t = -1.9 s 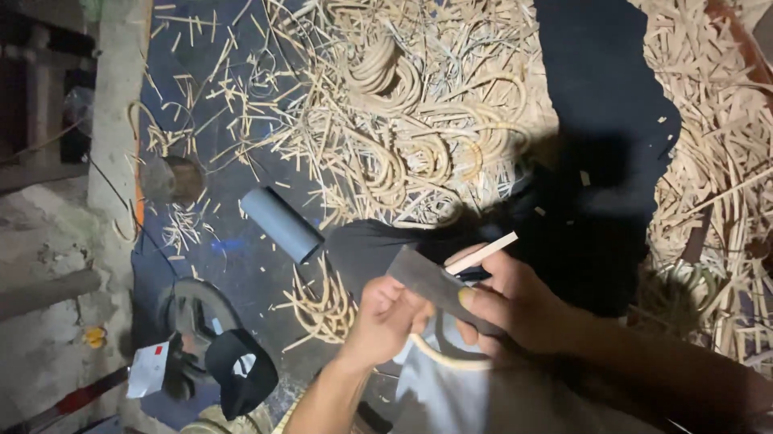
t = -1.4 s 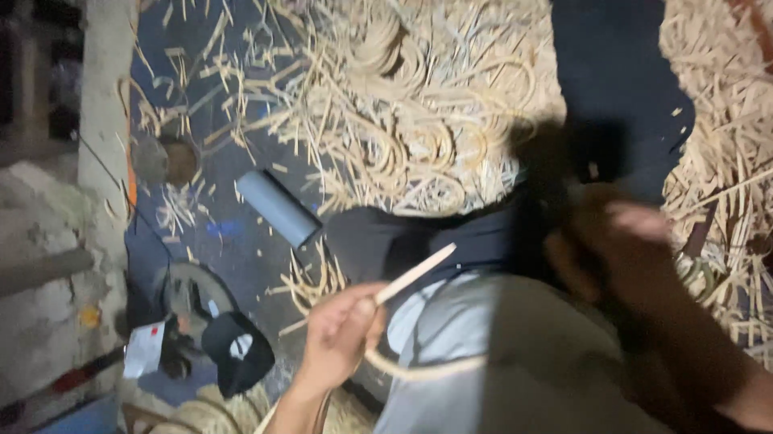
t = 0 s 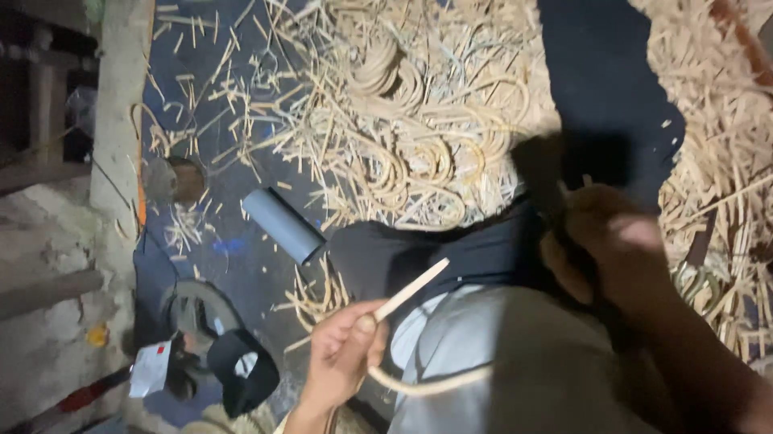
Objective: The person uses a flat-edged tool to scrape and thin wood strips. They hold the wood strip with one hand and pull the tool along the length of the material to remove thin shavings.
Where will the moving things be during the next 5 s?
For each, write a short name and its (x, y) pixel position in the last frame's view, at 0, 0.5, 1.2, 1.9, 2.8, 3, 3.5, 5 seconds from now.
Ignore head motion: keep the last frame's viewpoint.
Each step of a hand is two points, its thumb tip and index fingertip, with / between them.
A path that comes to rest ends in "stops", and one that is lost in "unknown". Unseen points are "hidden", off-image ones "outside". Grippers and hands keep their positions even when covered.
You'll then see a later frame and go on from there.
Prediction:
dark flat-bladed knife: (563, 231) (457, 276) (544, 226) (512, 234) (673, 185) (468, 284) (447, 286) (560, 223)
U-shaped rattan strip: (372, 364) (386, 358) (340, 331) (387, 273) (312, 372) (363, 324) (369, 297) (339, 312)
left hand: (369, 319)/(390, 304) (385, 312)/(409, 297) (337, 280)/(351, 260) (444, 276)/(443, 249) (361, 342)/(362, 332) (406, 303)/(406, 293) (412, 298)/(409, 290) (379, 316)/(380, 301)
right hand: (564, 206)/(555, 204) (470, 271)/(461, 266) (573, 217)/(555, 212) (521, 231)/(501, 256) (530, 249)/(509, 238) (484, 289)/(459, 271) (463, 279)/(444, 271) (553, 204)/(549, 213)

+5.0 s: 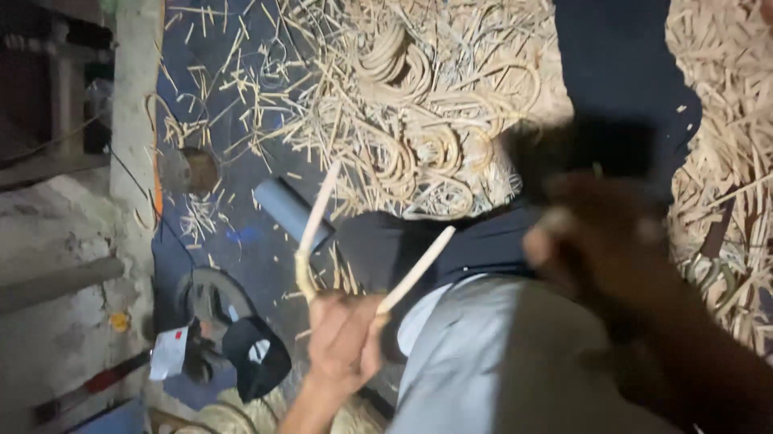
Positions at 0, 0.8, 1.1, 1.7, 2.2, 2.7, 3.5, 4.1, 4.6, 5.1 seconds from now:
dark flat-bladed knife: (562, 229) (455, 295) (456, 287) (458, 283) (564, 203) (563, 215) (513, 232) (488, 247) (562, 221) (471, 289)
U-shaped rattan strip: (332, 313) (353, 318) (350, 317) (333, 331) (269, 318) (313, 340) hidden hidden hidden hidden
U-shaped rattan strip: hidden hidden hidden hidden hidden hidden (416, 268) (420, 283) (402, 310) (421, 341)
left hand: (380, 318)/(380, 304) (409, 316)/(404, 298) (410, 324)/(405, 304) (402, 333)/(392, 311) (306, 298)/(301, 288) (437, 206)/(429, 210) (389, 242)/(404, 230) (388, 233)/(384, 212) (396, 252)/(414, 244) (433, 294)/(445, 295)
right hand: (555, 210)/(551, 219) (470, 290)/(450, 277) (469, 282)/(455, 286) (476, 284)/(461, 269) (577, 202)/(559, 199) (569, 215)/(557, 206) (527, 231)/(518, 243) (499, 243)/(484, 267) (579, 228)/(559, 243) (482, 286)/(462, 269)

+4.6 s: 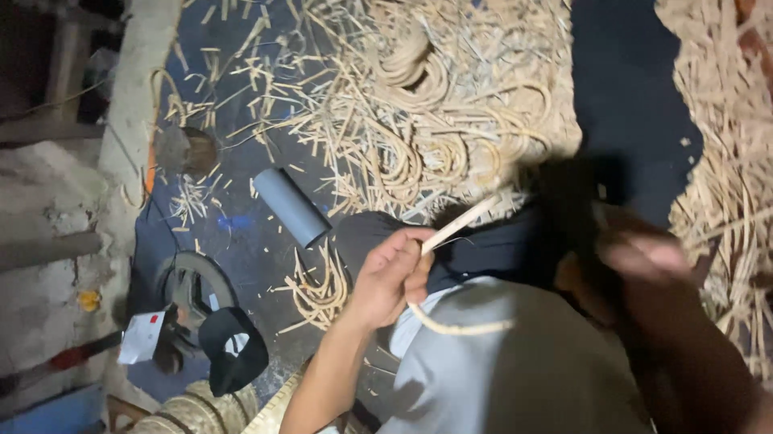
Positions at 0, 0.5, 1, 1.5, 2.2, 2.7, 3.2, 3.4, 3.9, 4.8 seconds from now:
dark flat-bladed knife: (582, 235) (486, 290) (485, 295) (474, 295) (506, 239) (492, 273) (490, 276) (492, 272) (599, 226) (546, 229)
U-shaped rattan strip: (412, 304) (429, 336) (424, 357) (425, 344) (410, 327) (414, 347) (411, 349) (408, 349) (394, 347) (410, 238)
left hand: (413, 246)/(431, 240) (446, 291)/(458, 294) (437, 309)/(448, 301) (438, 295)/(448, 293) (413, 292)/(425, 277) (426, 309)/(439, 291) (421, 306)/(433, 289) (416, 310)/(430, 291) (397, 297)/(410, 281) (436, 276)/(387, 247)
right hand: (599, 244)/(576, 256) (499, 289)/(477, 270) (501, 294)/(481, 278) (492, 297)/(472, 281) (527, 287)/(509, 266) (509, 270)/(499, 271) (510, 279)/(496, 266) (512, 274)/(496, 270) (636, 227)/(611, 225) (554, 222)/(534, 252)

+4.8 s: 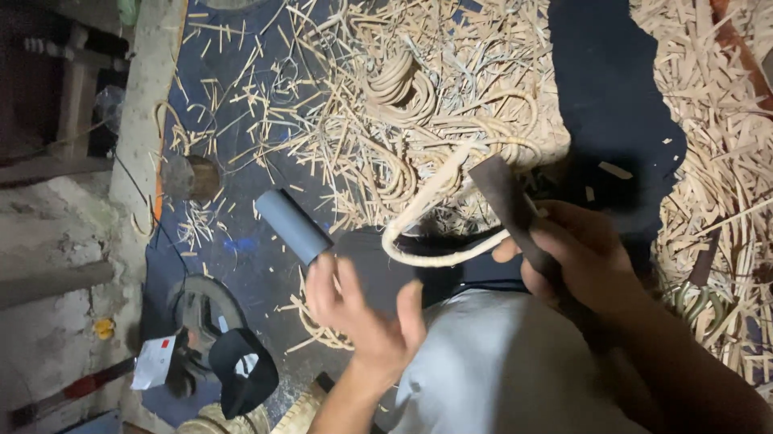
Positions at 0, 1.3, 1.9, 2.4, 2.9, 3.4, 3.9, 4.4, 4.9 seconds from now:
dark flat-bladed knife: (524, 231) (467, 283) (509, 246) (527, 226) (545, 240) (466, 287) (471, 283) (675, 177) (475, 287)
U-shaped rattan strip: (394, 252) (396, 279) (354, 285) (350, 322) (413, 321) (416, 336) (411, 341) (383, 336) (394, 284)
left hand: (418, 288)/(365, 263) (441, 284)/(446, 271) (398, 292)/(401, 279) (401, 311)/(404, 296) (397, 276)/(425, 283) (404, 291)/(434, 305) (401, 295)/(430, 310) (365, 299)/(390, 312) (431, 290)/(438, 275)
right hand: (531, 224)/(516, 256) (480, 280)/(460, 278) (515, 283)/(489, 265) (545, 232)/(528, 243) (565, 247)/(534, 215) (488, 292)/(469, 248) (493, 295)/(482, 251) (701, 213)/(708, 139) (498, 285)/(475, 256)

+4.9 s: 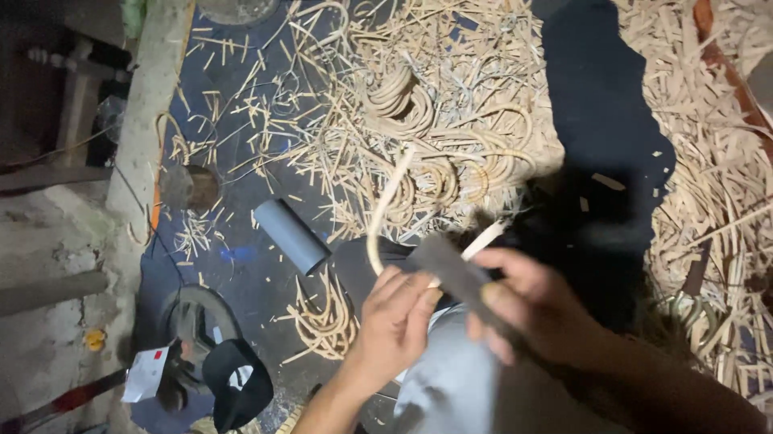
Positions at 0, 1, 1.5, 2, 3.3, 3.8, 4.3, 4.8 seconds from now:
dark flat-bladed knife: (471, 289) (453, 291) (450, 292) (491, 255) (506, 251) (455, 291) (519, 238) (471, 285)
U-shaped rattan strip: (391, 287) (389, 287) (387, 287) (364, 305) (352, 333) (370, 316) (346, 327) (364, 319)
left hand: (428, 293)/(435, 278) (435, 289)/(437, 279) (436, 288)/(436, 274) (413, 298)/(408, 283) (407, 323)/(400, 304) (424, 318)/(422, 297) (398, 319)/(394, 300) (418, 312)/(411, 292)
right hand: (494, 287)/(471, 259) (473, 291)/(449, 270) (466, 289)/(444, 276) (501, 260)/(479, 251) (521, 254)/(498, 248) (474, 288)/(454, 293) (545, 239)/(525, 231) (491, 282)/(460, 250)

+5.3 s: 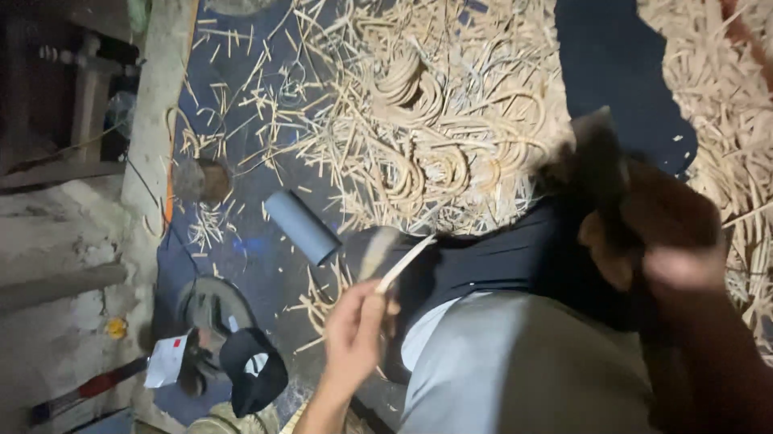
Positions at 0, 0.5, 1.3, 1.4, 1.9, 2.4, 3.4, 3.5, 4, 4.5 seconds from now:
dark flat-bladed knife: (610, 193) (475, 289) (477, 289) (471, 288) (567, 222) (484, 276) (560, 219) (539, 237) (565, 222) (542, 238)
U-shaped rattan strip: (365, 316) (408, 354) (415, 360) (410, 359) (405, 358) (404, 352) (352, 308) (336, 287) (327, 328) hidden
left hand: (378, 303)/(388, 294) (402, 299)/(430, 321) (404, 304)/(427, 326) (400, 305)/(423, 327) (394, 308)/(417, 330) (392, 297)/(416, 319) (396, 306)/(389, 289) (368, 276)/(363, 265) (371, 236)/(359, 227) (391, 201)/(384, 202)
right hand: (627, 224)/(598, 179) (495, 294)/(473, 258) (492, 294)/(482, 256) (493, 289)/(480, 257) (549, 250)/(527, 247) (507, 276)/(490, 249) (588, 216)/(564, 202) (549, 234)/(536, 232) (577, 216)/(571, 221) (548, 228)/(535, 242)

